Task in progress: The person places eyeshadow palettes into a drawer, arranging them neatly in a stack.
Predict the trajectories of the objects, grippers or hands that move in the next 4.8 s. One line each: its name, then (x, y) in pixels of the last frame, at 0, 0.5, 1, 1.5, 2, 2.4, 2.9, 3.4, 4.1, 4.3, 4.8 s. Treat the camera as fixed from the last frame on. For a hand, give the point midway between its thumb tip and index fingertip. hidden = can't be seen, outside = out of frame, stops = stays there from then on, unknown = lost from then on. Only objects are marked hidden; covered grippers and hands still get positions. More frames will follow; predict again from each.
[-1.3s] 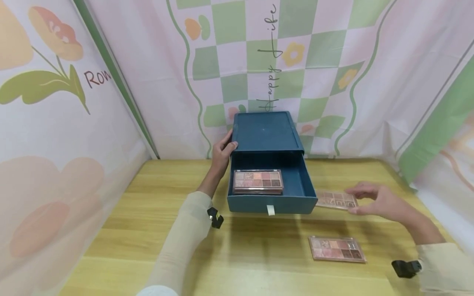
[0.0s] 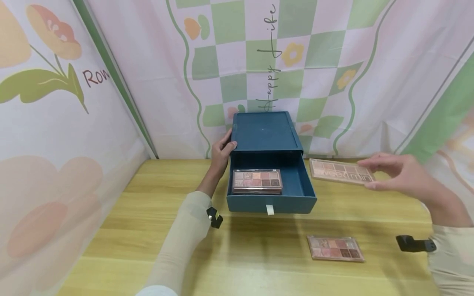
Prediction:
beige eyeshadow palette with lettering: (341, 171) (327, 167) (298, 167) (276, 168) (262, 170) (259, 172) stops
right hand: (372, 176) (355, 170) (327, 167) (304, 168) (289, 169) (284, 171) (284, 173) (287, 176) (308, 168) (317, 170) (335, 185)

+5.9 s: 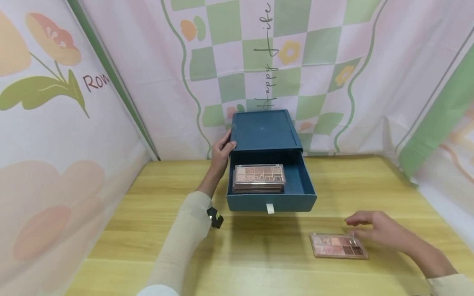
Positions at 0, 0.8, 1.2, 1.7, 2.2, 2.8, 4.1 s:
pink eyeshadow palette: (338, 246) (338, 246) (337, 245) (338, 243) (337, 232) (344, 208) (330, 165)
right hand: (358, 229) (360, 249) (360, 248) (361, 247) (363, 235) (370, 213) (359, 168)

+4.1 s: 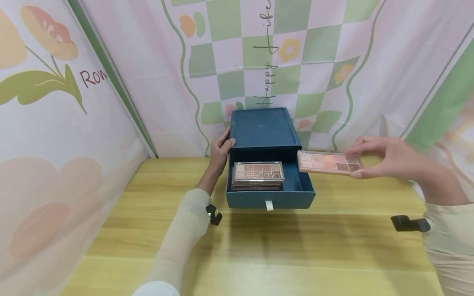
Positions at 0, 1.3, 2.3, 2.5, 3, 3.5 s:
pink eyeshadow palette: (330, 163) (258, 166) stops
right hand: (357, 166) (283, 164) (291, 211) (285, 219) (266, 207) (269, 196)

